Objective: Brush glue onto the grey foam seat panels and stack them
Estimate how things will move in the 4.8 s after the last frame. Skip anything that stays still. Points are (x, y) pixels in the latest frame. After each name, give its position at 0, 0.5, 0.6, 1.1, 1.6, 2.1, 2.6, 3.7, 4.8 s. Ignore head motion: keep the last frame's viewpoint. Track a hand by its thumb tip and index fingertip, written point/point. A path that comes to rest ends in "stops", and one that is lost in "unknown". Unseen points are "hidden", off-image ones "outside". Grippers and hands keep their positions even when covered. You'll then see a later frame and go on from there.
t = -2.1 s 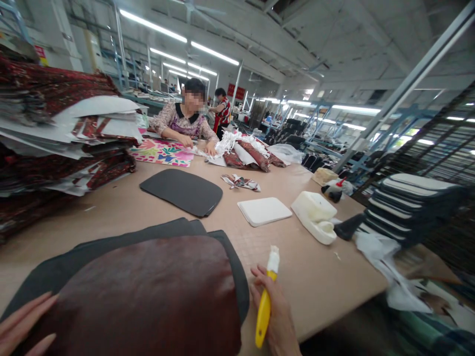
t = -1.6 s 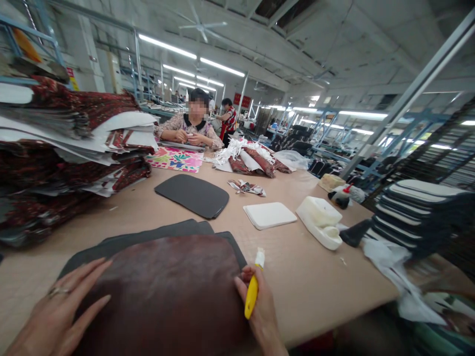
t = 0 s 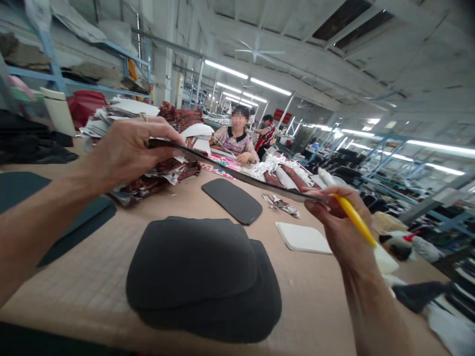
yellow-handled glue brush: (349, 211) (279, 268) (276, 269) (274, 286) (298, 307) (301, 313) (298, 323) hidden (340, 296)
brown leather panel with grey foam backing: (237, 174) (197, 246) (199, 244) (208, 240) (212, 247) (225, 254) (229, 248) (217, 262) (234, 258)
thick stack of grey foam panels: (202, 277) (202, 277) (202, 277) (227, 283) (232, 290) (242, 290) (235, 278) (216, 272) (246, 232)
left hand: (179, 142)/(181, 142) (174, 301)/(189, 276) (175, 291)/(191, 274) (182, 272)/(202, 266) (189, 285)/(210, 278) (209, 307)/(227, 291) (215, 312)/(234, 286) (183, 248)/(173, 227) (169, 243)/(169, 224)
right hand: (306, 202)/(321, 192) (266, 266)/(269, 266) (265, 268)/(267, 266) (264, 283)/(261, 276) (284, 299)/(281, 296) (290, 308)/(285, 297) (289, 315)/(281, 301) unknown

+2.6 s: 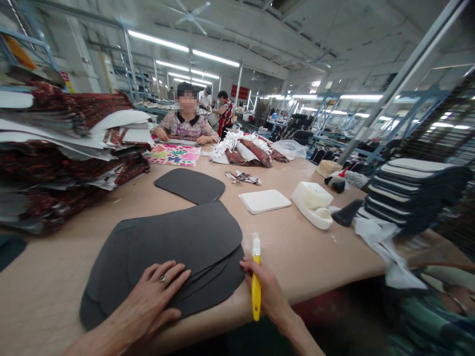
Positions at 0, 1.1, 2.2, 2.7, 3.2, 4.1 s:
yellow-handled glue brush: (256, 279) hidden (272, 245) (261, 242) (252, 239) (208, 264)
brown leather panel with grey foam backing: (182, 240) (133, 269) (72, 283) (134, 259) (59, 268) (90, 247)
thick stack of grey foam panels: (167, 272) (152, 273) (138, 224) (155, 239) (94, 256) (101, 254)
left hand: (174, 307)/(190, 274) (115, 262)/(107, 242) (62, 269)/(81, 243) (101, 260)/(98, 245) (70, 263)/(69, 234) (170, 282)/(176, 256)

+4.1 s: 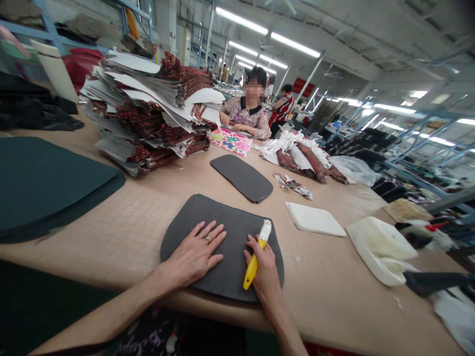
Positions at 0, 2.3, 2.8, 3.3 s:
yellow-handled glue brush: (256, 257) (258, 248) (247, 242) (269, 223)
dark green fabric panel: (48, 180) (175, 250) (174, 251) (167, 260)
left hand: (223, 257)/(230, 236) (200, 240)/(207, 229) unknown
right hand: (247, 251)/(246, 241) (242, 244)/(255, 226) (235, 237)/(237, 218) (249, 211)/(256, 191)

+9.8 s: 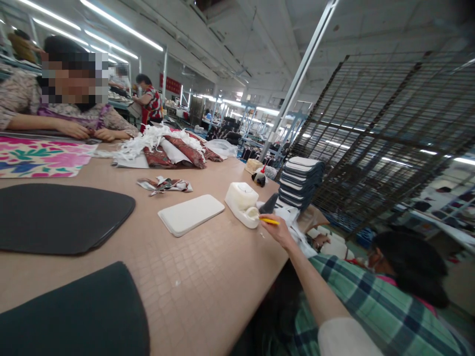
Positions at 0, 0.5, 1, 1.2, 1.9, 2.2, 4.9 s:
yellow-handled glue brush: (267, 221) (265, 222) (236, 208) (143, 208) (124, 234) (76, 214) (49, 197)
thin stack of grey foam panels: (59, 216) (59, 216) (59, 216) (59, 216) (21, 270) outside (6, 270)
right hand: (265, 220)/(262, 218) (262, 225)/(258, 223) (209, 204)/(212, 196) (124, 207)/(132, 206) (109, 247)/(113, 234) (52, 218)/(61, 204) (24, 200)/(40, 205)

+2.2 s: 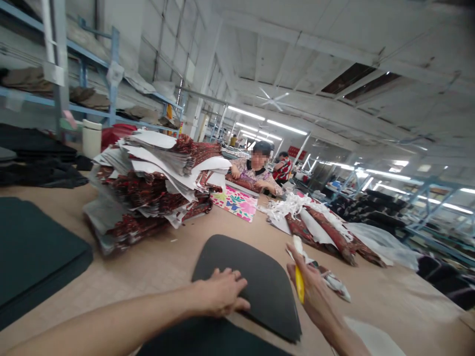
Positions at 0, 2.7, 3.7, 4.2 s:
yellow-handled glue brush: (299, 271) (261, 234) (311, 260) (318, 288)
thin stack of grey foam panels: (249, 282) (239, 271) stops
left hand: (246, 308)/(247, 287) (245, 301)/(251, 296) (259, 326)/(258, 293) (251, 327)/(254, 291)
right hand: (290, 267)/(286, 253) (254, 231)/(255, 235) (301, 253)/(300, 262) (306, 279)/(308, 293)

